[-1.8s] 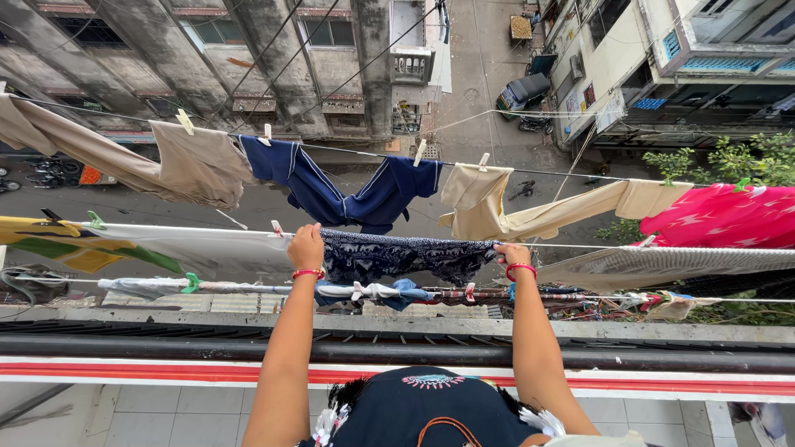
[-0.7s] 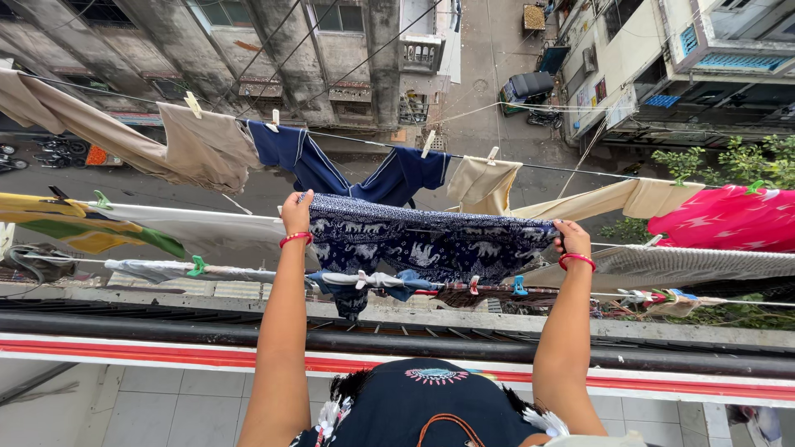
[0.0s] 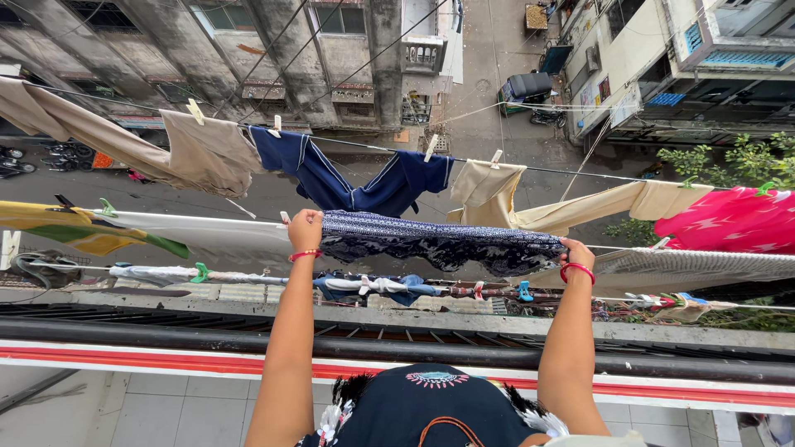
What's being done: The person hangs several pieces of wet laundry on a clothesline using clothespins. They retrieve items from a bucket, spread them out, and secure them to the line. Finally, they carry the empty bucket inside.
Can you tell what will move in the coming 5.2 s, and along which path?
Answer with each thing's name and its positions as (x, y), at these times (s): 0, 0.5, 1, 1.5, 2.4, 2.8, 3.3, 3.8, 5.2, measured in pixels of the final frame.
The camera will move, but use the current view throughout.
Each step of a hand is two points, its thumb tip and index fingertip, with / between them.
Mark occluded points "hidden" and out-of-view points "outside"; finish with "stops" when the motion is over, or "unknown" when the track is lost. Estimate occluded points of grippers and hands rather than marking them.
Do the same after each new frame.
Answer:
navy elephant-print garment: (435, 245) (424, 252) (423, 251) (425, 255) (421, 247) (411, 252) stops
left hand: (321, 208)/(317, 211) (322, 219)/(318, 222) (327, 227)/(320, 219) (325, 238)/(329, 232) (389, 257)/(390, 243) (443, 283)/(447, 273) (540, 330)/(548, 324) (625, 312)/(627, 308) (659, 253)/(644, 260)
right hand: (560, 232)/(562, 234) (526, 241)/(518, 236) (430, 242)/(435, 229) (412, 251)/(412, 223) (604, 320)/(617, 313) (626, 433)/(635, 430) outside outside outside

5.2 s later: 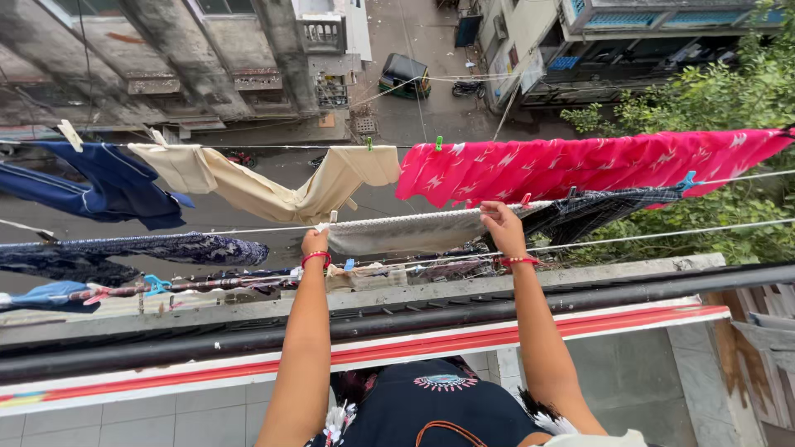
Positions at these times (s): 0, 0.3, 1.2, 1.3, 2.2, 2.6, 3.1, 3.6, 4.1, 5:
white textured towel: (410, 232) (428, 233) (396, 242) (401, 240) (422, 235) (412, 236) (412, 233) (411, 239) (430, 232) (357, 230)
white clothespin: (333, 219) (333, 219) (391, 199) (445, 191) (554, 201) (537, 198) (560, 190) (543, 207) (538, 211) (482, 202)
coral-red clothespin: (525, 200) (525, 200) (525, 200) (525, 200) (525, 200) (528, 200) (543, 198) (525, 216) (519, 219) (465, 208)
left hand: (329, 223)/(322, 232) (322, 221)/(323, 229) (325, 224)/(321, 228) (324, 224)/(321, 226) (340, 227)/(331, 226) (339, 225)/(328, 229) (334, 214)/(323, 222) (348, 264)/(328, 261) (323, 233)/(321, 238) (219, 213)/(218, 216)
right hand: (481, 216)/(482, 203) (362, 221)/(357, 198) (395, 187)/(395, 184) (447, 179)/(448, 177) (551, 196)/(558, 185) (527, 203)/(534, 185) (540, 193)/(552, 189) (523, 210)/(532, 208) (520, 212)/(524, 207) (464, 199)/(467, 197)

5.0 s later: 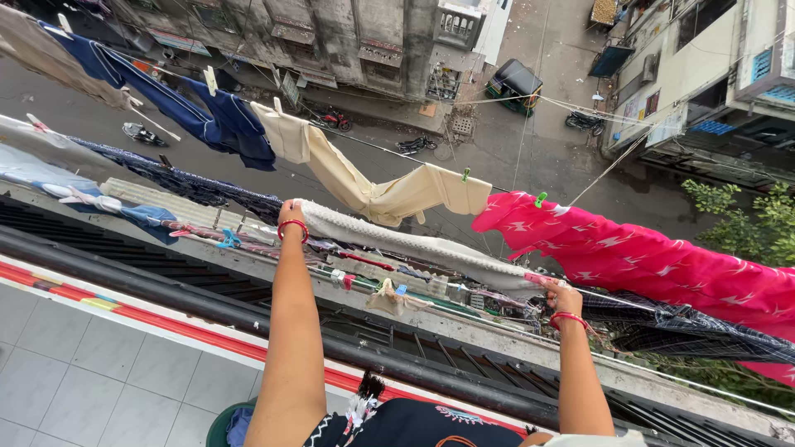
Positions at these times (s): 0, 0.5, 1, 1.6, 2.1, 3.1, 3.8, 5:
white textured towel: (416, 251) (431, 252) (456, 271) (452, 278) (456, 274) (525, 291) (537, 300) (488, 271)
white clothespin: (560, 284) (552, 287) (548, 297) (537, 287) (545, 290) (658, 321) (649, 318) (559, 267)
coral-red clothespin: (538, 279) (531, 284) (532, 294) (535, 290) (540, 286) (630, 317) (634, 317) (629, 303)
left hand: (298, 196)/(296, 198) (355, 201)/(350, 195) (463, 268)/(465, 266) (465, 274)/(466, 271) (465, 274)/(466, 271) (534, 290)/(541, 283) (549, 297)/(580, 299) (387, 227)/(387, 221)
right hand: (541, 275)/(546, 273) (525, 280)/(536, 278) (524, 297)/(540, 288) (531, 288)/(538, 277) (528, 294)/(539, 275) (626, 310)/(628, 310) (622, 315)/(640, 309) (547, 266)/(554, 262)

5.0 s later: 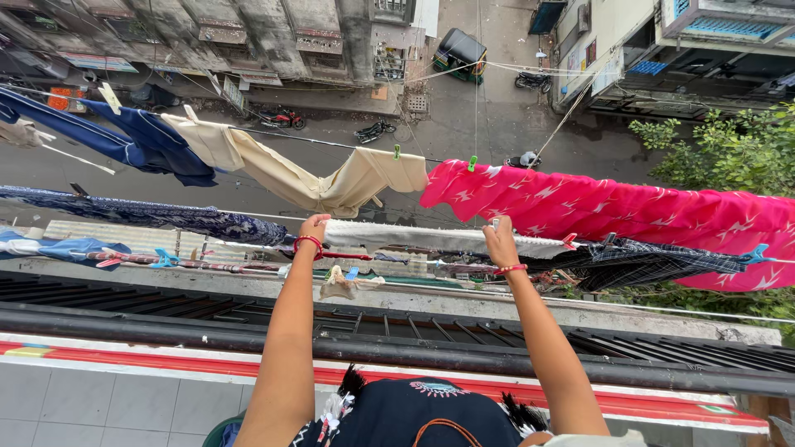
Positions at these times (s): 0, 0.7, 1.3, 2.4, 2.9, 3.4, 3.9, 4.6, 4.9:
white textured towel: (435, 241) (444, 247) (442, 253) (443, 265) stops
white clothespin: (494, 223) (333, 229) (321, 231) stops
light blue shirt: hidden (241, 442) (241, 442) (241, 442) (241, 442) (241, 442) outside outside outside
left hand: (330, 217)/(330, 210) (325, 233)/(326, 226) (317, 240)/(320, 222) outside outside outside outside outside outside
right hand: (486, 225)/(492, 220) (334, 234)/(337, 224) (338, 252)/(342, 209) (291, 312)/(287, 305) outside outside outside outside outside

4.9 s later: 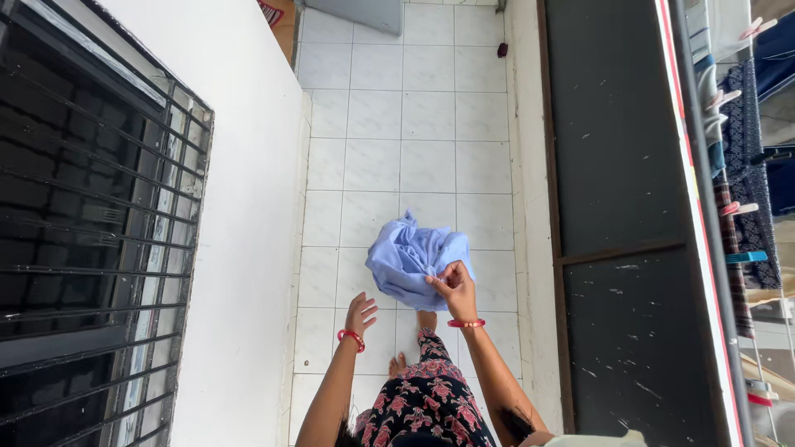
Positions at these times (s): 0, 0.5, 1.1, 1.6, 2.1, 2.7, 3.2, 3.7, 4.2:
light blue shirt: (415, 261) (433, 363) outside outside outside outside outside (338, 394) (220, 323)
left hand: (365, 290)/(366, 285) (426, 349)/(445, 331) outside outside outside (540, 421)/(546, 401) outside/(348, 416) (369, 424)/(330, 372) (203, 341)/(191, 319)
right hand: (427, 277)/(440, 273) (495, 373)/(493, 346) outside outside outside outside outside outside (149, 353)/(125, 330)

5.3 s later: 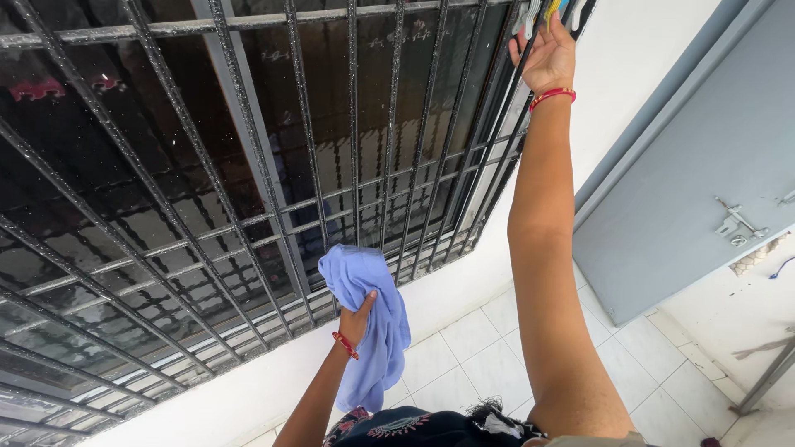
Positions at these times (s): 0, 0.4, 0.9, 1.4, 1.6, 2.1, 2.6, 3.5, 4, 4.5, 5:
light blue shirt: (370, 317) (387, 320) (409, 322) (420, 429) outside outside outside outside outside outside outside
yellow clothespin: (551, 12) (555, 33) (521, 238) outside outside outside outside hidden hidden outside outside
left hand: (373, 294)/(369, 282) (384, 294)/(381, 282) (413, 316)/(416, 310) (409, 439)/(423, 430) outside outside outside outside outside outside outside
right hand: (560, 15)/(534, 17) (562, 45)/(547, 46) (531, 224)/(515, 235) outside outside outside outside outside unknown

